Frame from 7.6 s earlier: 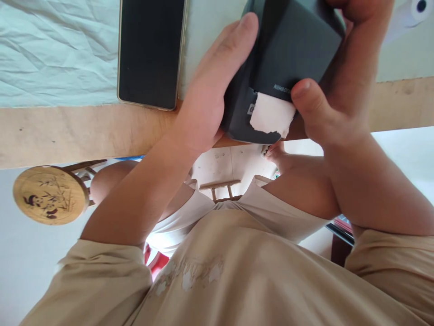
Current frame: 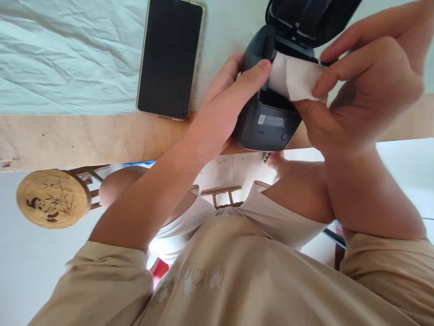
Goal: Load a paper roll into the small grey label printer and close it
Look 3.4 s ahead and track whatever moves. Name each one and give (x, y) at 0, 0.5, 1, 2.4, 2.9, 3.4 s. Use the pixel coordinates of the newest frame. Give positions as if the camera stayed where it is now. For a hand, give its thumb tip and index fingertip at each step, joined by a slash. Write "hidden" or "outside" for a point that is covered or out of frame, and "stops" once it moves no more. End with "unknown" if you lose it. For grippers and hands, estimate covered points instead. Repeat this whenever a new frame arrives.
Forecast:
small grey label printer: (275, 86) (277, 85) (283, 90) (283, 90) (284, 89) (288, 85)
thicker white paper roll with small core: (293, 77) (295, 76) (296, 85) (289, 98) (290, 101) (279, 133)
left hand: (275, 49)/(274, 67) (281, 72)/(276, 64) (285, 86)/(281, 63) (287, 100)/(269, 36) (290, 106)/(266, 35) (289, 107)/(271, 34)
right hand: (309, 98)/(317, 89) (308, 105)/(322, 98) (312, 111)/(322, 105) (292, 137)/(306, 122) (295, 126)/(313, 95) unknown

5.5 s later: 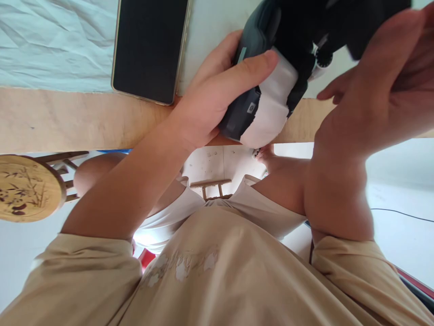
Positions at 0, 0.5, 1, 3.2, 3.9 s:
small grey label printer: (270, 72) (261, 76) (266, 64) (263, 73) (275, 70)
thicker white paper roll with small core: (278, 81) (278, 87) (415, 23) hidden (380, 44)
thin white paper roll with wide black core: (321, 62) (321, 62) (321, 62) (298, 48) (278, 85)
left hand: (278, 47)/(275, 52) (282, 49)/(278, 53) (271, 28)/(267, 46) (277, 41)/(274, 46) (259, 114)/(271, 8)

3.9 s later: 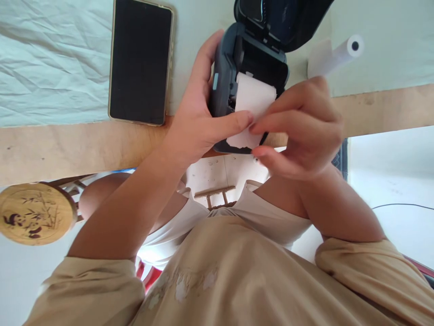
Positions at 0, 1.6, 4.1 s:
thin white paper roll with wide black core: (254, 100) (247, 133) (322, 76)
left hand: (241, 127)/(237, 36) (210, 36)/(243, 79) (241, 65)/(249, 64)

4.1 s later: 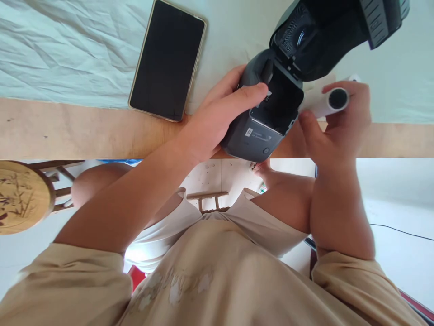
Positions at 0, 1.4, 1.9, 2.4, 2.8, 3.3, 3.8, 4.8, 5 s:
small grey label printer: (263, 101) (256, 105) (258, 103) (267, 104) (271, 103) (269, 102) (269, 108) (273, 112) (272, 112)
thicker white paper roll with small core: (353, 81) hidden (271, 116) (272, 116) (264, 144) (261, 147) stops
thin white paper roll with wide black core: (325, 101) hidden (316, 107) stops
left hand: (269, 81)/(271, 81) (267, 85)/(268, 83) (267, 86)/(266, 83) (270, 121)/(260, 59) (271, 121)/(261, 58) (275, 109)/(265, 87) (274, 106)/(263, 88) (280, 110)/(273, 96) (280, 110)/(274, 96)

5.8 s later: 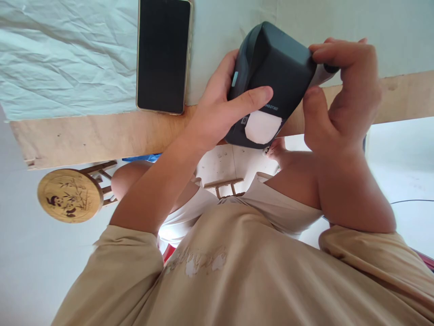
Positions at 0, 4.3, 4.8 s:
small grey label printer: (270, 84) (257, 80) (256, 81)
thicker white paper roll with small core: (263, 127) (337, 41) hidden
thin white paper roll with wide black core: (326, 72) (319, 73) (370, 40)
left hand: (271, 77)/(260, 64) (256, 47)/(261, 66) (255, 48)/(259, 63)
right hand: (315, 94)/(313, 61) (301, 100)/(306, 55) (357, 56)/outside

